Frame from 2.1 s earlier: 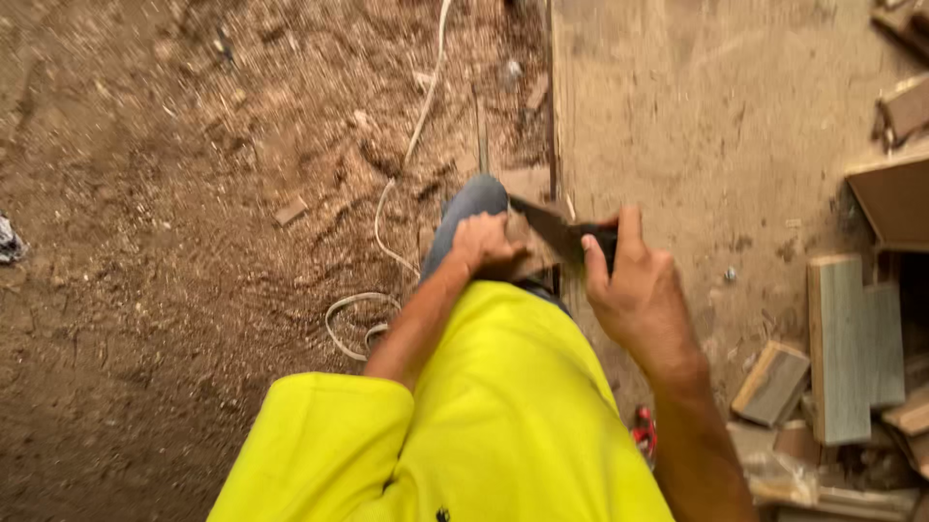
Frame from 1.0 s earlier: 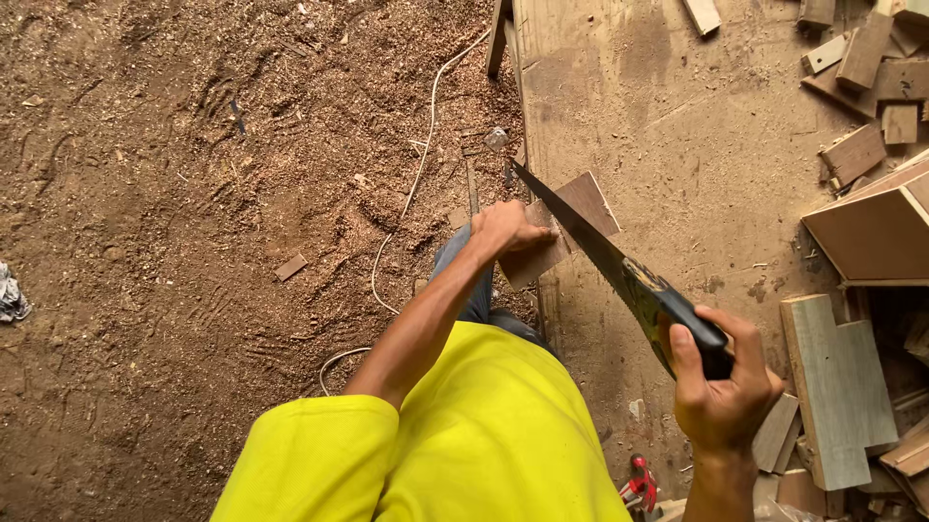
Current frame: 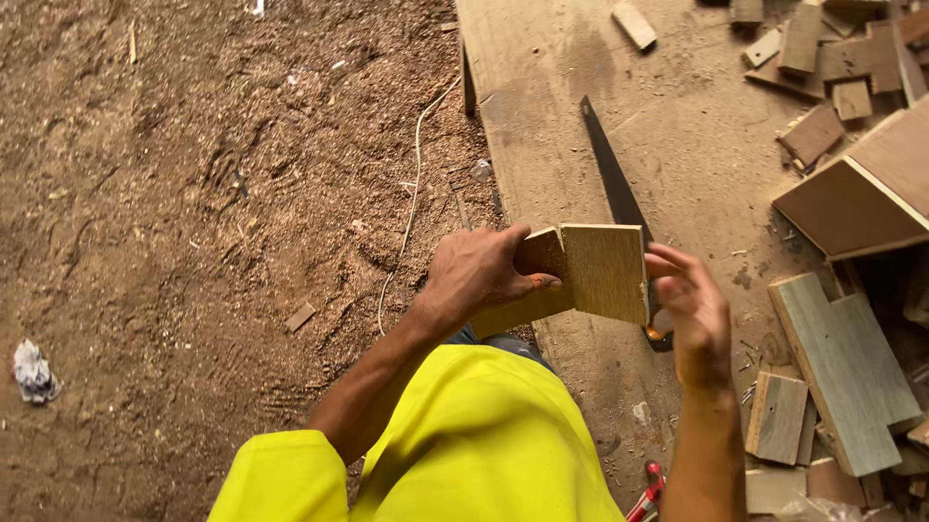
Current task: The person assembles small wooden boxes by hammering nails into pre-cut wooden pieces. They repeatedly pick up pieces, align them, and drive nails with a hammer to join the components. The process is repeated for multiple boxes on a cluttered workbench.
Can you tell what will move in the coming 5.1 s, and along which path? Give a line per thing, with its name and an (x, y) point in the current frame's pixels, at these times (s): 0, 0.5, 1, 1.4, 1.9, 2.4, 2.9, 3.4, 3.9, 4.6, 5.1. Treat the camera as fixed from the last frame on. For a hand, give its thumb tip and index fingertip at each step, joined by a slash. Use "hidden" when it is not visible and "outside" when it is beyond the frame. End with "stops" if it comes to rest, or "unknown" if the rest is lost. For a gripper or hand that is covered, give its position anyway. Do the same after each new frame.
red claw hammer: (647, 494) (647, 494) (647, 494) (647, 494) (647, 494) (647, 494) (647, 494) (647, 494) (647, 494) outside outside
square reddish plywood piece: (520, 284) (512, 321) (508, 332) (526, 332) (585, 354) (621, 402) (587, 463) (604, 485) (623, 502) stops
small rectangular plywood piece: (604, 271) (617, 320) (643, 329) (680, 360) (749, 455) outside outside outside outside outside outside
left hand: (558, 290)/(528, 246) (553, 336)/(519, 288) (539, 345)/(506, 306) (558, 348)/(541, 306) (615, 352)/(597, 313) (635, 409)/(635, 381) (583, 461)/(593, 461) (620, 476)/(617, 458) outside outside outside
right hand: (664, 291)/(661, 260) (628, 309)/(619, 296) (663, 310)/(648, 293) (712, 325)/(684, 341) (770, 427)/(740, 431) outside outside outside outside outside outside

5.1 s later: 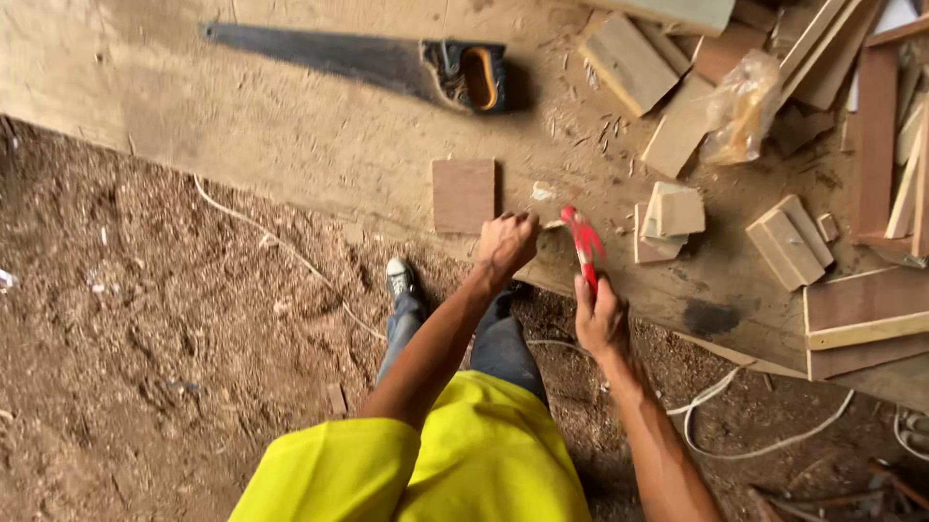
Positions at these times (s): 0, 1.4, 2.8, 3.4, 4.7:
red claw hammer: (586, 261) (577, 258) (559, 242) (601, 290) (529, 286)
small rectangular plywood piece: (544, 226) (544, 225) (523, 213) (517, 238) (517, 247)
left hand: (533, 228)/(531, 227) (539, 241)/(535, 221) (514, 223)/(516, 213) (519, 250)/(514, 213) (508, 257)/(505, 251)
right hand: (582, 282)/(585, 289) (576, 280)/(578, 300) (559, 271)/(569, 290) (592, 297)/(590, 315) (531, 308)/(541, 316)

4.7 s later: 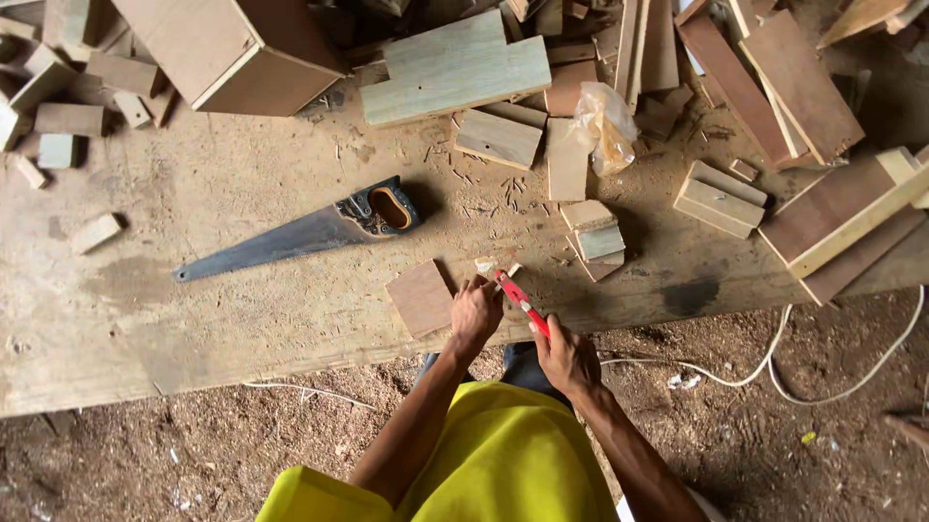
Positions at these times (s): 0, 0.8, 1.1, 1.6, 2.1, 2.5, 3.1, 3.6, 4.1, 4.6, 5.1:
small rectangular plywood piece: (505, 278) (503, 273) (506, 272) (505, 276) (506, 272) (504, 278) (507, 274) (506, 277) (506, 275) (489, 240) (489, 240)
left hand: (501, 291)/(498, 286) (501, 289)/(500, 281) (502, 289)/(500, 284) (499, 288)/(499, 280) (501, 289)/(502, 279) (502, 287)/(502, 278) (499, 289)/(498, 283) (505, 288)/(504, 277) (505, 288)/(503, 276) (483, 262)/(460, 230) (465, 302)/(462, 258)
right hand: (535, 327)/(548, 328) (529, 327)/(543, 331) (533, 331)/(544, 332) (529, 331)/(542, 323) (531, 323)/(544, 333) (537, 321)/(543, 331) (534, 317)/(538, 334) (543, 315)/(549, 323) (544, 307)/(552, 323) (546, 316)/(552, 334) (530, 333)/(536, 352)

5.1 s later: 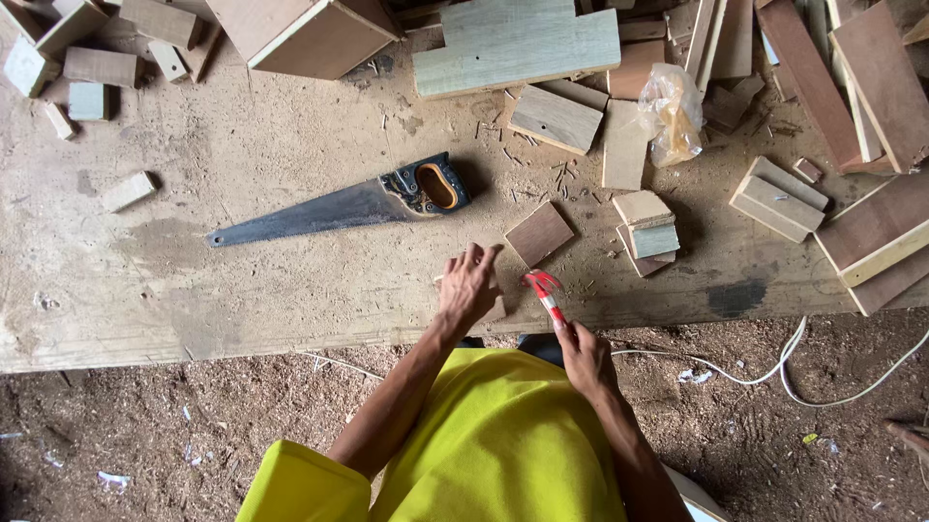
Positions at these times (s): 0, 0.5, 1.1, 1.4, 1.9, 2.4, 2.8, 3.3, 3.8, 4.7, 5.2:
red claw hammer: (550, 303) (598, 309) (569, 312) (547, 304) (546, 295) (555, 291) (555, 306) (555, 317) (556, 317) (552, 320) (543, 320)
square reddish plywood piece: (470, 297) (497, 289) (512, 278) (526, 278) (524, 274) (526, 276) (529, 280) (522, 288) (531, 284) (530, 293) (528, 292)
left hand: (498, 287)/(498, 242) (493, 280)/(514, 276) (515, 286)/(517, 273) (517, 286)/(520, 275) (518, 286)/(522, 275) (518, 285)/(523, 275) stops
right hand: (561, 323)/(564, 342) (601, 337)/(593, 348) (573, 338)/(571, 339) (553, 331)/(562, 340) (549, 319)/(566, 322) (558, 317)/(571, 328) (557, 341)/(567, 344) (559, 344)/(572, 348) (555, 347)/(565, 343) (553, 342)/(565, 342) (547, 353)/(561, 348)

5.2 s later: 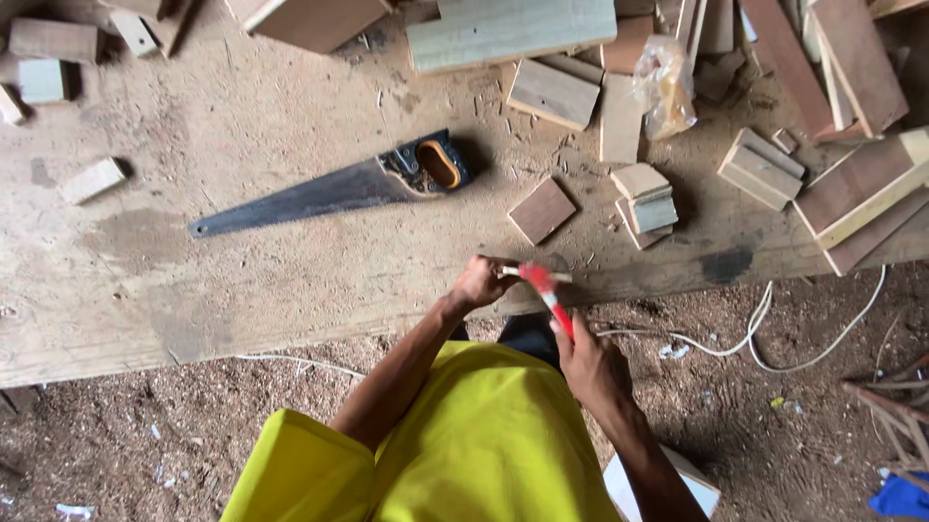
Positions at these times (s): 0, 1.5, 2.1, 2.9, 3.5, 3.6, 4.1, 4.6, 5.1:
red claw hammer: (552, 300) (539, 306) (572, 304) (507, 268) (549, 276) (547, 274) (511, 287) (510, 279) (574, 275)
square reddish plywood piece: (531, 276) (496, 252) (492, 257) (471, 248) (497, 256) (485, 250) (495, 260) (491, 262) (495, 255)
left hand: (520, 276)/(527, 266) (508, 309)/(512, 240) (506, 287)/(507, 237) (467, 253)/(462, 245) (481, 265)/(485, 247) (470, 266)/(481, 248) (475, 265)/(483, 247) (475, 266)/(483, 253) (482, 256)/(491, 251)
right hand: (558, 332)/(569, 328) (540, 330)/(545, 334) (568, 325)/(568, 331) (513, 295)/(524, 304) (544, 298)/(550, 304) (546, 299)/(553, 312) (522, 306)/(534, 311) (520, 300)/(536, 297) (575, 302)/(585, 320)

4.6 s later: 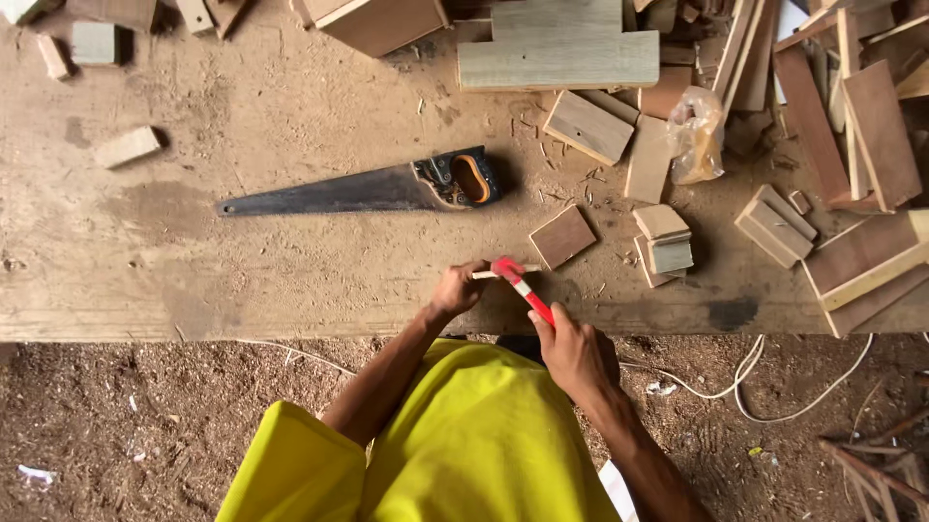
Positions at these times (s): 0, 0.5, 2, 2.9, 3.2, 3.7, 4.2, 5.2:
red claw hammer: (525, 291) (586, 295) (571, 288) (565, 285) (548, 300) (560, 294) (537, 283) (544, 273)
square reddish plywood piece: (502, 273) (507, 266) (505, 267) (511, 255) (505, 258) (507, 261) (510, 248) (491, 251)
left hand: (485, 274)/(495, 262) (495, 266)/(504, 261) (491, 273)/(494, 255) (500, 256)/(504, 255) (496, 263)/(500, 247) stops
right hand: (533, 313)/(548, 313) (585, 321)/(592, 341) (570, 312)/(575, 329) (560, 316)/(564, 326) (550, 326)/(557, 338) (557, 311)/(564, 317) (545, 317)/(557, 313) (544, 307)/(542, 309)

